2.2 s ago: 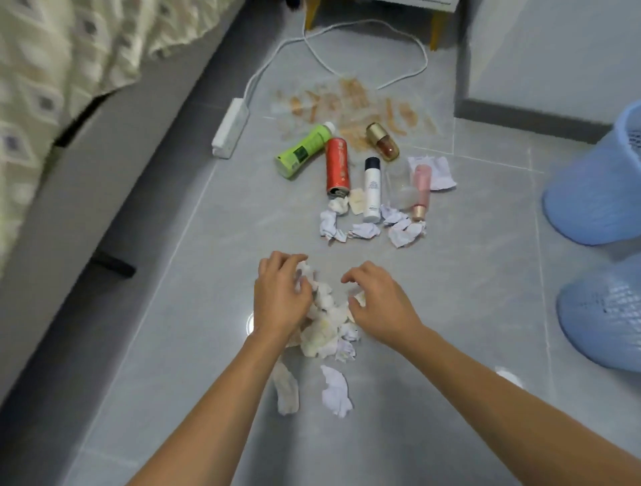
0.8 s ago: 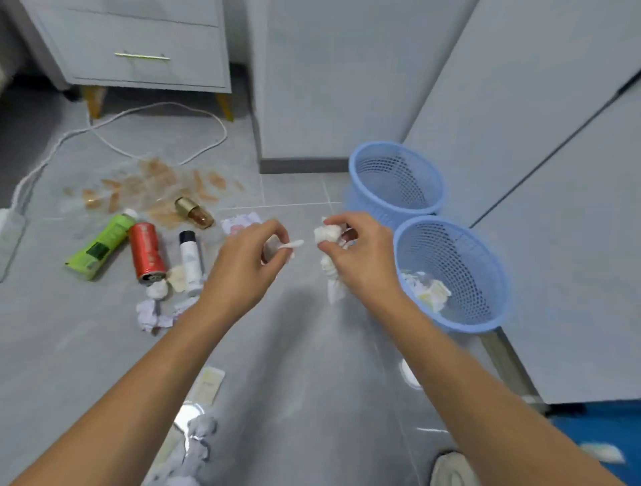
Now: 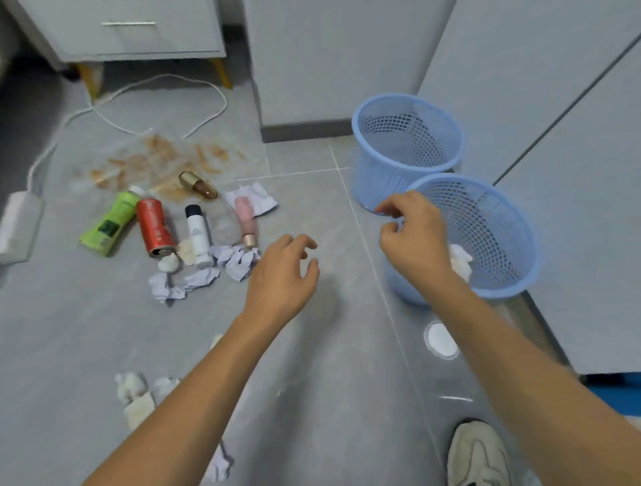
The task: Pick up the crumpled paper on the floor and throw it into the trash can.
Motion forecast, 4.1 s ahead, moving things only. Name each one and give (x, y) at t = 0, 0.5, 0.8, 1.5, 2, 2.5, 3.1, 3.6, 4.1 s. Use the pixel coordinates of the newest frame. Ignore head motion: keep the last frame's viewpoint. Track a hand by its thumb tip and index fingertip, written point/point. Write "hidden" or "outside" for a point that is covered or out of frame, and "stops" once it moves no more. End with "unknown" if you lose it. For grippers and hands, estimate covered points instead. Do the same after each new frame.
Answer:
stained crumpled tissue: (133, 391) (98, 402) (103, 413) (110, 419) (282, 251) hidden hidden hidden hidden
yellowish crumpled tissue: (179, 409) (179, 409) (175, 411) (187, 359) (332, 214) (467, 263) hidden hidden hidden
bunch of white paper scraps: (217, 465) (217, 465) (217, 465) (217, 465) (217, 465) (217, 465) (217, 465) (217, 465) (191, 432)
cream and white paper scraps: hidden (203, 379) (203, 379) (203, 379) (203, 379) (203, 379) (203, 379) (204, 381) (230, 367)
left hand: (313, 260)/(315, 249) (135, 399)/(127, 370) (142, 419)/(142, 379) (124, 410)/(143, 387) (276, 246)/(292, 234) (460, 213)/(461, 184) (177, 358)/(178, 346) outside/(169, 445) (191, 463)/(201, 434)
right hand: (396, 228)/(380, 214) (202, 372)/(181, 358) (178, 419)/(151, 389) (188, 363)/(184, 357) (336, 226)/(340, 219) (483, 240)/(485, 215) (249, 346)/(233, 329) (217, 400)/(200, 390) (242, 369)/(228, 372)

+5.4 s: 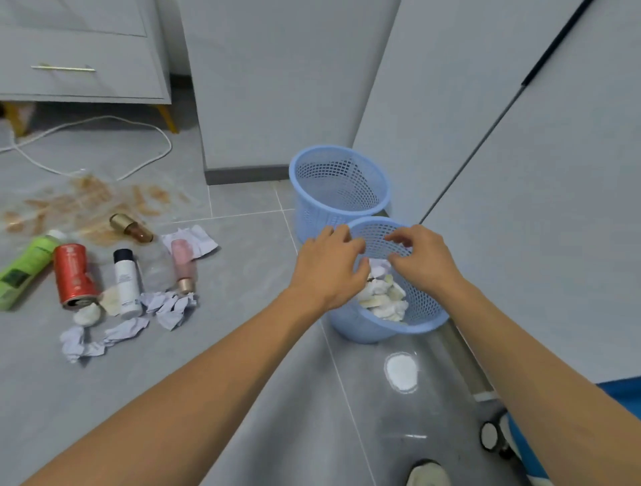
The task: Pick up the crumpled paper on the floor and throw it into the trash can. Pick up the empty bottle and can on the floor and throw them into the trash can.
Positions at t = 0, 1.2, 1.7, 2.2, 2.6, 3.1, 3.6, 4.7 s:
small crumpled paper scrap: hidden (133, 470) (244, 336) hidden hidden hidden hidden hidden
crumpled white paper ball: (174, 311) (191, 347) (273, 290) (376, 265) hidden hidden hidden hidden
left hand: (366, 258)/(358, 254) outside/(141, 480) (249, 339)/(245, 333) (368, 273)/(368, 248) (215, 281)/(215, 264) outside outside (60, 239)/(41, 238)
right hand: (391, 257)/(386, 240) (195, 352)/(182, 343) (266, 300)/(263, 284) (387, 273)/(379, 249) (266, 283)/(259, 261) outside outside (47, 255)/(71, 243)

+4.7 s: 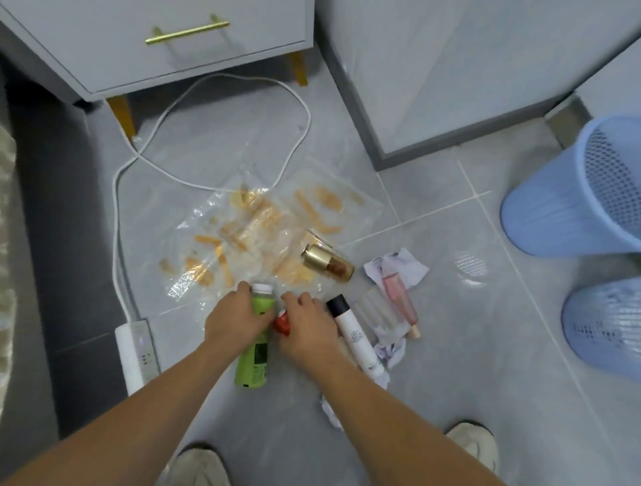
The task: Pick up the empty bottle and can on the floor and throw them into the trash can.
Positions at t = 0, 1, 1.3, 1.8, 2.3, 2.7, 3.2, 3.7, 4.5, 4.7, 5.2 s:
green bottle: (256, 336) outside outside (623, 215) (620, 219) stops
red can: (283, 323) outside outside (595, 233) (580, 203) stops
white bottle with black cap: (355, 336) (355, 336) (355, 336) (355, 336) (355, 336) (360, 335) (359, 342) (364, 313) outside (587, 189) (593, 215)
pink bottle: (401, 304) (401, 304) (401, 304) (401, 304) (401, 304) (402, 296) (404, 292) (449, 296) outside outside hidden
left hand: (281, 302)/(253, 298) outside outside outside (482, 254)/(478, 232) (379, 302)/(359, 297) (374, 307)/(361, 295) (384, 291)/(372, 279) outside outside outside
right hand: (279, 327)/(287, 301) outside outside outside (577, 260)/(576, 237) (418, 312)/(422, 294) (417, 311)/(426, 303) (469, 309)/(480, 295) outside outside outside

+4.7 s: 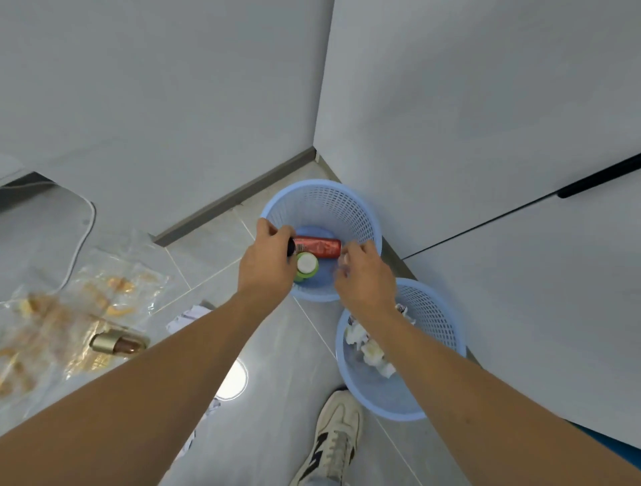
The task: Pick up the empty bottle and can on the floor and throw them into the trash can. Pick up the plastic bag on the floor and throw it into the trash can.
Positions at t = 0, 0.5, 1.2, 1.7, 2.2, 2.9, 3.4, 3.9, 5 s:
white bottle with black cap: (290, 248) (316, 261) stops
amber bottle with gold cap: (118, 345) (118, 345) (122, 346) (135, 343) (136, 314) (300, 239) hidden hidden hidden
clear plastic cup: hidden hidden (179, 365) (185, 367) (202, 328) (333, 231) (319, 220) stops
bunch of crumpled paper wads: (141, 471) (141, 471) (141, 471) (141, 471) (141, 471) (141, 471) (141, 471) (137, 458) (200, 392)
crumpled printed paper: (193, 407) (193, 407) (193, 407) (193, 407) (193, 407) (193, 407) (193, 407) (197, 412) (239, 384)
left hand: (290, 253)/(289, 243) (232, 273)/(235, 258) (80, 370)/(92, 339) (109, 363)/(106, 340) (130, 327)/(114, 308) (303, 242)/(299, 233) (182, 294)/(188, 282) (99, 453)/(104, 427) (182, 413)/(177, 410)
right hand: (345, 267)/(348, 257) (291, 284)/(289, 272) (175, 385)/(186, 359) (178, 391)/(190, 362) (168, 346)/(196, 305) (316, 241)/(338, 213) (260, 288)/(262, 274) (182, 433)/(175, 412) (216, 399)/(218, 395)

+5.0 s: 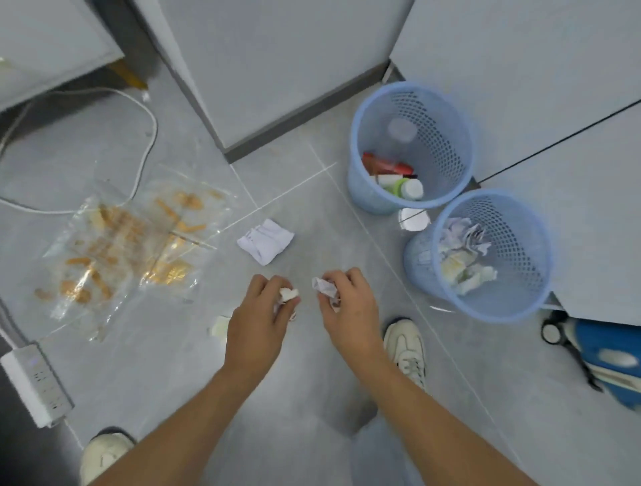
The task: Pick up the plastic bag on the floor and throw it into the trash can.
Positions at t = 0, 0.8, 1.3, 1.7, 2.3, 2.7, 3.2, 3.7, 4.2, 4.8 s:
bunch of crumpled paper wads: (287, 296) (449, 257) hidden hidden hidden hidden hidden hidden hidden hidden
crumpled printed paper: (325, 290) (484, 258) hidden hidden hidden hidden hidden hidden hidden hidden
cream paper square with white scrap: (220, 327) (220, 327) (224, 327) (227, 327) (244, 331) (295, 300) (466, 239) hidden hidden hidden
wrinkled white paper sheet: (265, 241) (265, 241) (265, 241) (262, 239) (279, 254) (317, 235) (493, 228) (492, 257) stops
stained clear plastic bag: (95, 256) (95, 256) (95, 256) (95, 256) (95, 256) (95, 256) (95, 256) (95, 256) (95, 256) (127, 254)
left hand: (295, 297)/(291, 294) (471, 268)/(470, 244) (244, 324)/(240, 301) (257, 354)/(233, 319) (236, 348)/(244, 334) (298, 300)/(294, 295) (483, 240)/(482, 223) (419, 259)/(410, 241) (147, 303)/(145, 289) (84, 258)/(54, 244)
right hand: (320, 290)/(323, 286) (497, 267)/(518, 236) (312, 284)/(309, 258) (259, 272)/(254, 242) (279, 279)/(274, 267) (308, 261)/(309, 252) (514, 235)/(518, 231) (457, 249)/(451, 245) (193, 280)/(194, 265) (150, 251)/(159, 232)

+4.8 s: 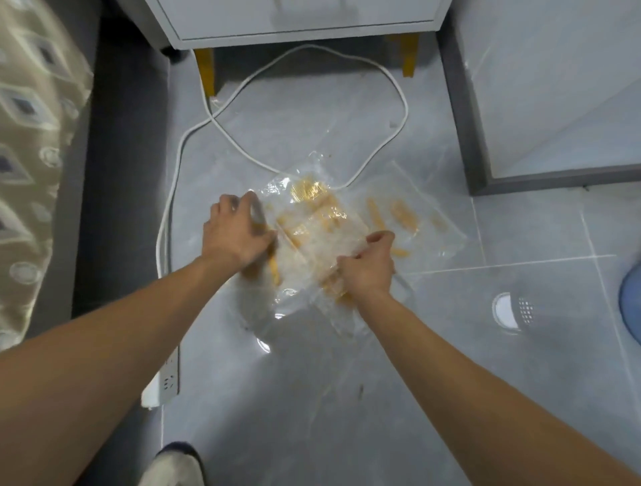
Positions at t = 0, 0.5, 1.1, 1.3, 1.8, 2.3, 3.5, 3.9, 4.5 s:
stained clear plastic bag: (298, 240) (325, 264) (470, 209) outside hidden hidden hidden outside outside
left hand: (275, 230)/(253, 201) (273, 244)/(272, 252) (340, 118)/(372, 93) unknown
right hand: (348, 259)/(370, 242) (371, 301)/(382, 280) outside unknown

